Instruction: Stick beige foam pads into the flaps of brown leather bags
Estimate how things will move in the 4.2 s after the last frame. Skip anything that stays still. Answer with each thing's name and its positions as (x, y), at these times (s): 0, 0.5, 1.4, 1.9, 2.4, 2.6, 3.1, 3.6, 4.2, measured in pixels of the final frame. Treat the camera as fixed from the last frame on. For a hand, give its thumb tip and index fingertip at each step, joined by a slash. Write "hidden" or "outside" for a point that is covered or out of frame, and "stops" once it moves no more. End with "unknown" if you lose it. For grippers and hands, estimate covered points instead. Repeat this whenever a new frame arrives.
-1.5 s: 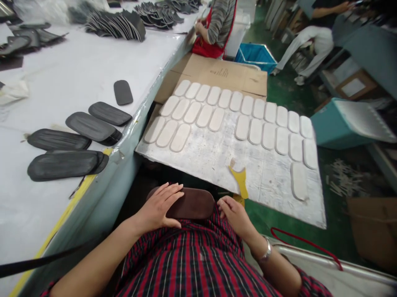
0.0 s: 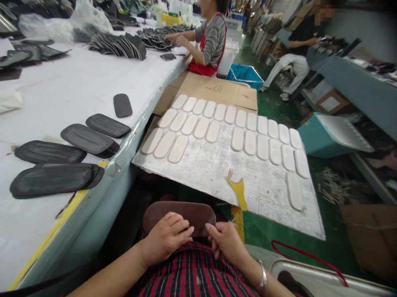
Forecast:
brown leather bag: (180, 217) (181, 216) (180, 218) (179, 219) (174, 218) (172, 218) (179, 218) (178, 221) (136, 220)
left hand: (187, 239)/(196, 232) (194, 238)/(198, 230) (187, 243)/(196, 234) (186, 246)/(195, 237) (169, 238)/(165, 208) (169, 238)/(165, 208) unknown
right hand: (206, 223)/(209, 239) (205, 225)/(210, 240) (207, 205)/(206, 204) (198, 231)/(202, 206) (181, 229)/(185, 197) (174, 232)/(179, 196) (191, 235)/(188, 209) (213, 249)/(217, 214) (128, 258)/(143, 209)

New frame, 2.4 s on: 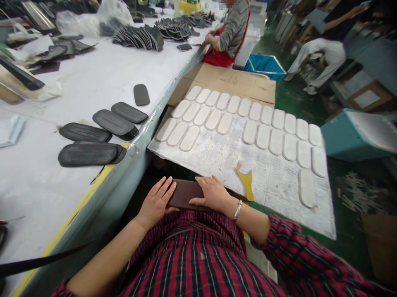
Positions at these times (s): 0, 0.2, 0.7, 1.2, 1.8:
brown leather bag: (184, 194) (182, 193) (188, 194) (188, 197) (154, 189)
right hand: (190, 203)/(195, 178) (184, 204)/(190, 176) (198, 209)/(197, 187) (217, 225)/(223, 196) (149, 212)/(161, 177)

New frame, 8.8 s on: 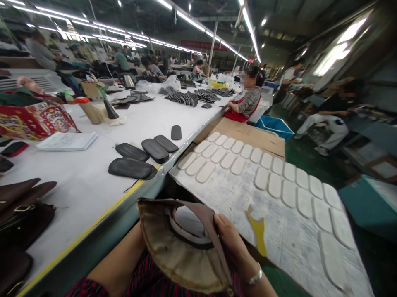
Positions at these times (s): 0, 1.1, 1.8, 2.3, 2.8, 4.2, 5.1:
brown leather bag: (185, 243) (196, 226) (195, 221) (204, 223) stops
right hand: (214, 214)/(215, 226) (222, 217)/(220, 218) (211, 221)/(217, 231) (222, 225)/(222, 215) (225, 229)/(228, 237) (214, 220)/(215, 225) (235, 243)/(234, 251)

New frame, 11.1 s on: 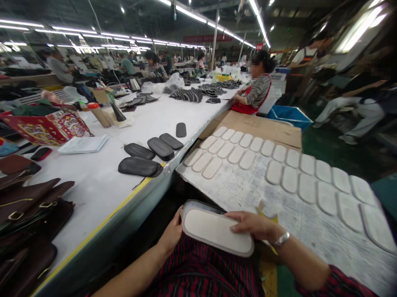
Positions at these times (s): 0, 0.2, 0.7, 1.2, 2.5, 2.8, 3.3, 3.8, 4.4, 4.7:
brown leather bag: (205, 210) (211, 226) (210, 224) (211, 223) (209, 219) (209, 220) stops
beige oval foam pad: (218, 232) (214, 221) (211, 217) (212, 219) (214, 214) (213, 214) (212, 217) stops
left hand: (191, 219)/(186, 204) (188, 222)/(185, 204) (187, 212)/(186, 206) (200, 238)/(206, 220) (218, 246)/(229, 213) (216, 246)/(228, 215) (216, 250)/(236, 230) (218, 232)/(234, 229) (220, 242)/(232, 230) (220, 239)/(232, 232)
right hand: (234, 234)/(220, 222) (228, 224)/(219, 217) (225, 222)/(221, 219) (226, 222)/(222, 219) (247, 237)/(241, 234) (248, 245)/(244, 242) (248, 244)/(247, 246) (247, 250)/(243, 249) (245, 238)/(246, 243) (245, 235)/(248, 242)

